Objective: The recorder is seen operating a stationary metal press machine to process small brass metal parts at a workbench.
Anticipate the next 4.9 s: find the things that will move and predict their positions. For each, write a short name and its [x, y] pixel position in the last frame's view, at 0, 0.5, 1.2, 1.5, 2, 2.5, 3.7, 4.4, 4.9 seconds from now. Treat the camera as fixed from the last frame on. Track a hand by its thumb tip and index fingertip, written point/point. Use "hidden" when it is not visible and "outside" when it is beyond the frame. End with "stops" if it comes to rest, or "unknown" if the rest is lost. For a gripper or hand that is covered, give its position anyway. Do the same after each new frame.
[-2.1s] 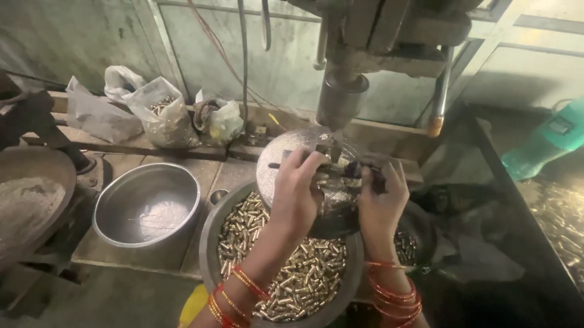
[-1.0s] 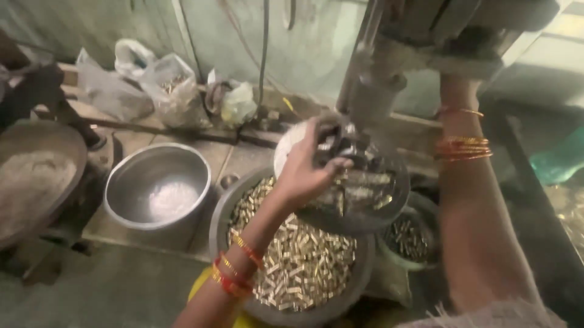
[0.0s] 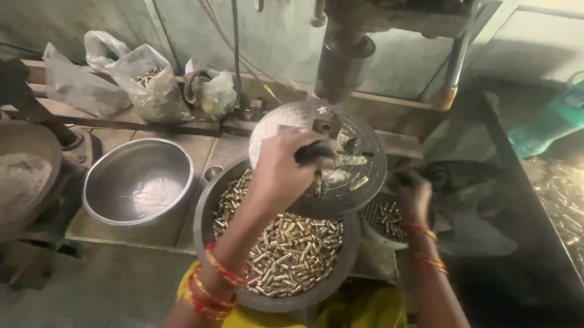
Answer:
dark round metal jig: [315, 153] [303, 162] [320, 141] [322, 140] [319, 138] [311, 130] [306, 163] [319, 140] [317, 135]
steel press lever with brass-colored tip: [454, 71] [454, 71] [454, 71] [454, 71] [459, 40] [462, 24] [445, 60] stops
left hand: [328, 161]/[332, 143] [304, 163]/[317, 150] [308, 157]/[326, 123] [315, 142]/[308, 95] [321, 142]/[308, 98] [307, 136]/[303, 93] [306, 166]/[318, 152] [304, 144]/[310, 119] [318, 139]/[304, 92]
right hand: [394, 180]/[394, 173] [347, 164]/[344, 149] [361, 155]/[356, 140] [362, 156]/[355, 142] [436, 48]/[466, 11] [418, 59]/[427, 47] [391, 173]/[396, 161] [354, 154]/[351, 141] [410, 99]/[468, 69]

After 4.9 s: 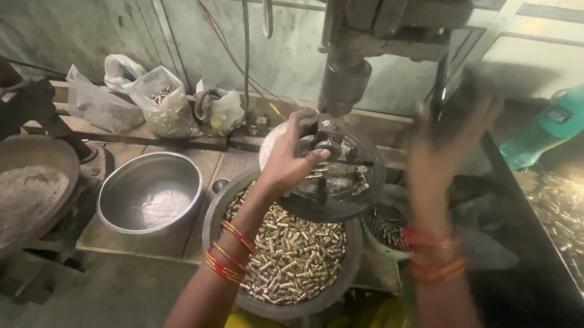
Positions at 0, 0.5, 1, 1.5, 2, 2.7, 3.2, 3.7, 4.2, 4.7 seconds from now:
dark round metal jig: [326, 149] [328, 152] [325, 155] [321, 160] [318, 177] [327, 149] [324, 149] [323, 149] [327, 150] [317, 168]
steel press lever with brass-colored tip: [440, 82] [440, 82] [440, 82] [440, 82] [440, 82] [440, 82] [442, 75] [444, 69] [439, 80] [439, 80]
left hand: [327, 153]/[313, 111] [328, 155]/[315, 115] [320, 165]/[333, 146] [329, 166]/[332, 152] [319, 176]/[329, 164] [324, 151]/[309, 101] [330, 149]/[318, 111] [321, 151]/[323, 120] [323, 156]/[336, 138] [322, 169]/[331, 154]
right hand: [410, 117]/[459, 91] [413, 38]/[411, 40] [373, 205]/[377, 205] [392, 194]/[392, 187] [345, 175]/[343, 163] [364, 162]/[379, 146] [422, 51]/[435, 34] [409, 95]/[412, 91] [375, 221]/[378, 217] [387, 175]/[386, 164]

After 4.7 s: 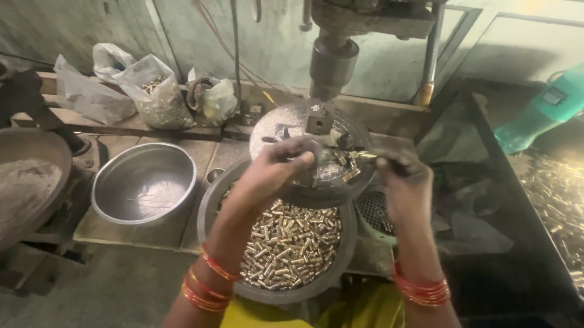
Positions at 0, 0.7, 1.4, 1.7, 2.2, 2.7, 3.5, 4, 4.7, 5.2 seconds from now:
dark round metal jig: [308, 157] [314, 161] [306, 137] [315, 134] [317, 136] [312, 134] [314, 141] [307, 148] [304, 147] [314, 134]
small brass pin: [367, 156] [333, 149] hidden hidden hidden hidden hidden hidden hidden hidden
left hand: [312, 157]/[322, 142] [311, 155]/[318, 147] [305, 142]/[306, 130] [307, 148]/[310, 122] [317, 139]/[306, 89] [312, 137]/[300, 95] [309, 148]/[320, 126] [309, 152]/[316, 137] [305, 154]/[312, 131] [308, 135]/[291, 85]
right hand: [379, 162]/[378, 152] [353, 150]/[345, 139] [357, 146]/[357, 134] [355, 151]/[350, 136] [353, 154]/[345, 136] [410, 46]/[445, 14] [385, 196]/[386, 193] [384, 185]/[387, 177] [342, 148]/[344, 136] [351, 143]/[354, 131]

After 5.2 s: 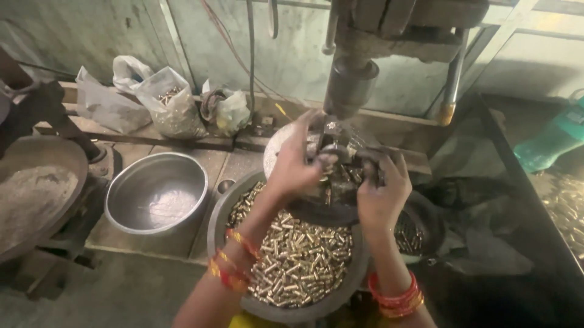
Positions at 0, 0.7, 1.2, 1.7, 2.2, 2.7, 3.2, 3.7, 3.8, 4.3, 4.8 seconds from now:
dark round metal jig: [332, 155] [335, 149] [336, 152] [328, 151] [333, 170] [334, 147] [338, 140] [338, 146] [339, 143] [343, 145] [338, 146]
left hand: [326, 156]/[311, 107] [335, 155]/[321, 109] [330, 157]/[344, 138] [338, 159]/[341, 143] [333, 166]/[345, 156] [328, 158]/[338, 133] [339, 145]/[326, 102] [333, 145]/[327, 105] [332, 146]/[327, 105] [340, 152]/[348, 132] [344, 154]/[348, 140]
right hand: [369, 164]/[372, 153] [429, 39]/[439, 32] [404, 210]/[406, 212] [403, 193]/[405, 189] [373, 178]/[364, 157] [380, 157]/[379, 143] [392, 155]/[398, 141] [442, 39]/[452, 33] [442, 30]/[450, 22] [396, 206]/[396, 201] [400, 196]/[402, 191]

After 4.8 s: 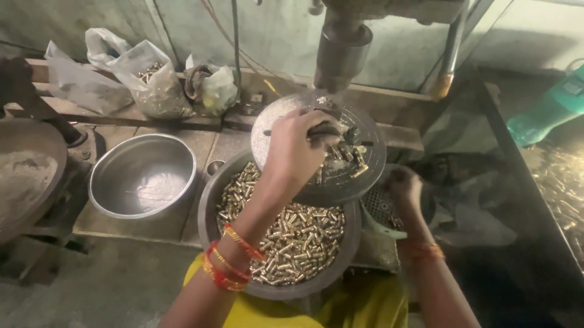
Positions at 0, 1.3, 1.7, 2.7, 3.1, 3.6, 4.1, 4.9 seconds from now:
dark round metal jig: [322, 133] [319, 129] [316, 127] [317, 129] [320, 129] [318, 132] [317, 131] [312, 155]
left hand: [329, 141]/[333, 126] [318, 133]/[300, 82] [322, 124]/[303, 85] [314, 138]/[325, 116] [318, 138]/[328, 116] [313, 140]/[326, 117] [315, 135]/[325, 116] [310, 154]/[324, 142]
right hand: [390, 179]/[392, 174] [374, 144]/[378, 125] [424, 20]/outside [383, 203]/[390, 189] [391, 221]/[389, 218] [384, 205]/[388, 206] [365, 197]/[369, 194] [352, 166]/[339, 143]

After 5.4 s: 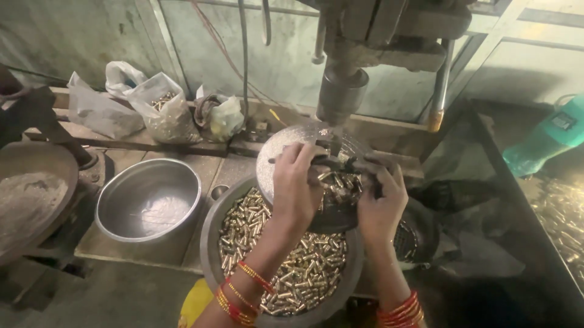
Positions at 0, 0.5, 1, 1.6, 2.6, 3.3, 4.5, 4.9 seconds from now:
dark round metal jig: [324, 164] [323, 160] [329, 166] [327, 158] [324, 182] [324, 153] [327, 159] [322, 165]
left hand: [310, 168]/[318, 153] [327, 160]/[313, 117] [336, 165]/[315, 124] [322, 169]/[335, 147] [324, 181]/[328, 174] [325, 156]/[310, 114] [320, 168]/[335, 146] [331, 172]/[335, 157]
right hand: [367, 181]/[362, 164] [411, 114]/[457, 72] [439, 57]/[442, 46] [369, 216]/[372, 213] [358, 185]/[353, 162] [372, 170]/[377, 154] [368, 216]/[371, 203] [396, 196]/[395, 188]

